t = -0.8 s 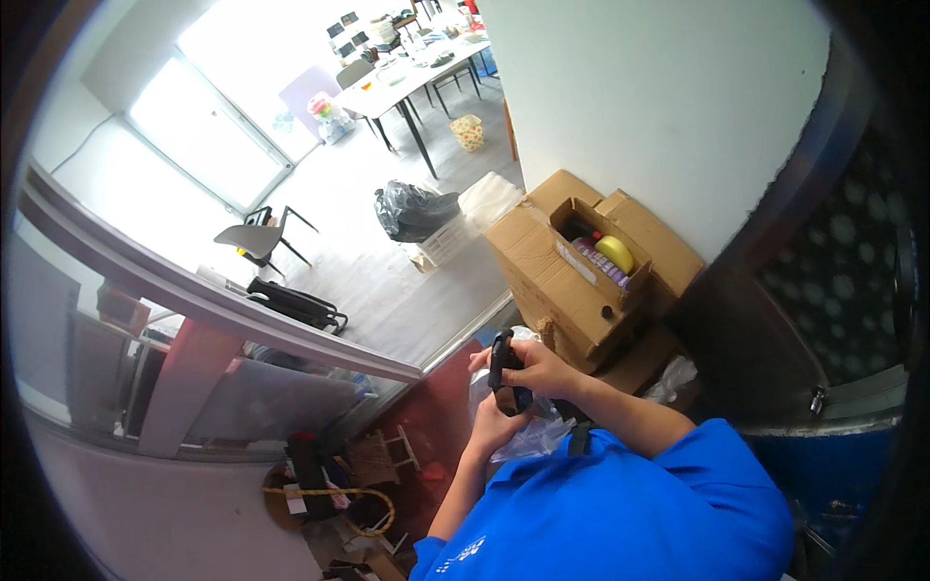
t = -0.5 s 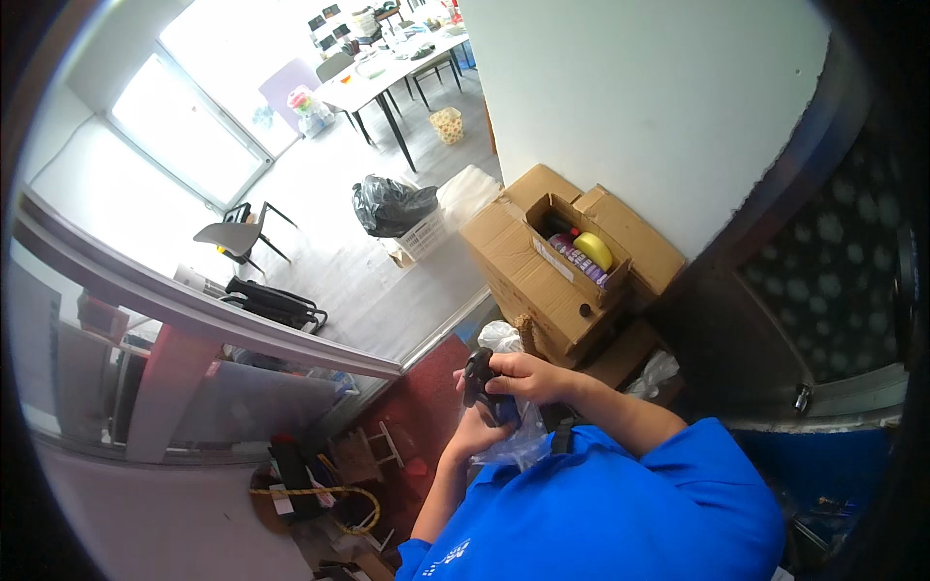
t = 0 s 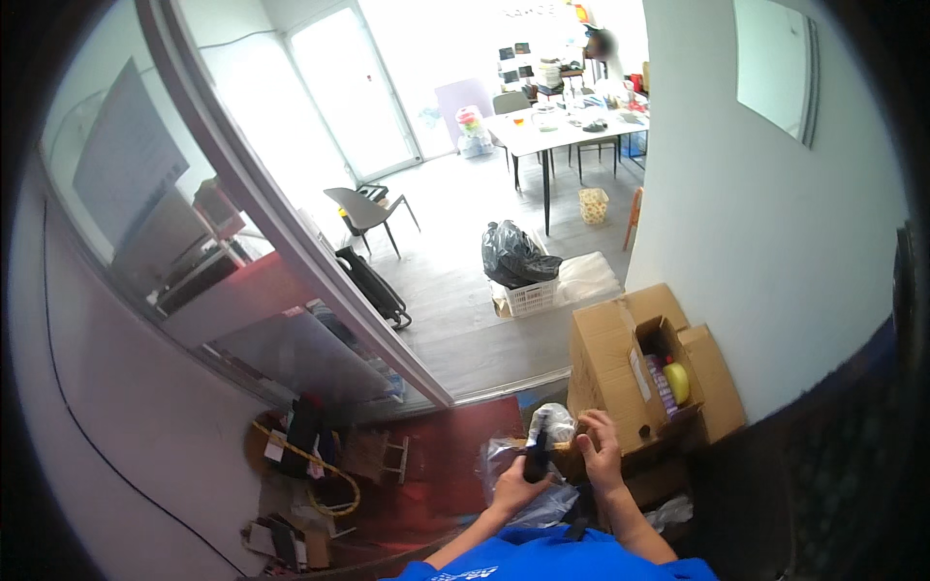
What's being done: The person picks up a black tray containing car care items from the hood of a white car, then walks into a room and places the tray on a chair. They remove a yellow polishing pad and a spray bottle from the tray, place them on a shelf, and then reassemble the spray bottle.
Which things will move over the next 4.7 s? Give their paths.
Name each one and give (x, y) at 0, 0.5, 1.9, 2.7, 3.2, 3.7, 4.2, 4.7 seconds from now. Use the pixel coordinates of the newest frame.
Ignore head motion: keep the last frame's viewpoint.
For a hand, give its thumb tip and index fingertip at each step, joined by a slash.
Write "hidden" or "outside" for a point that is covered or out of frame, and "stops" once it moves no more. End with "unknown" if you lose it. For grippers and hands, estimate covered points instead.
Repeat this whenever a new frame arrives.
black spray bottle: (536, 459) (442, 394) (396, 212) (378, 190) (370, 194) (373, 216) hidden hidden
clear plastic bag: (535, 497) (483, 434) (458, 260) (445, 207) (407, 175) (370, 206) (377, 210) (377, 210)
left hand: (548, 474)/(532, 462) (467, 407)/(459, 400) (407, 208)/(406, 210) (383, 189)/(378, 191) (374, 190)/(369, 197) (375, 214)/(374, 218) (375, 217)/(370, 226) (373, 208)/(373, 210)
right hand: (584, 438)/(587, 422) (644, 439)/(645, 428) (469, 244)/(468, 244) (447, 204)/(449, 203) (406, 172)/(408, 174) (375, 196)/(383, 202) (393, 193)/(406, 198) (428, 180)/(435, 185)

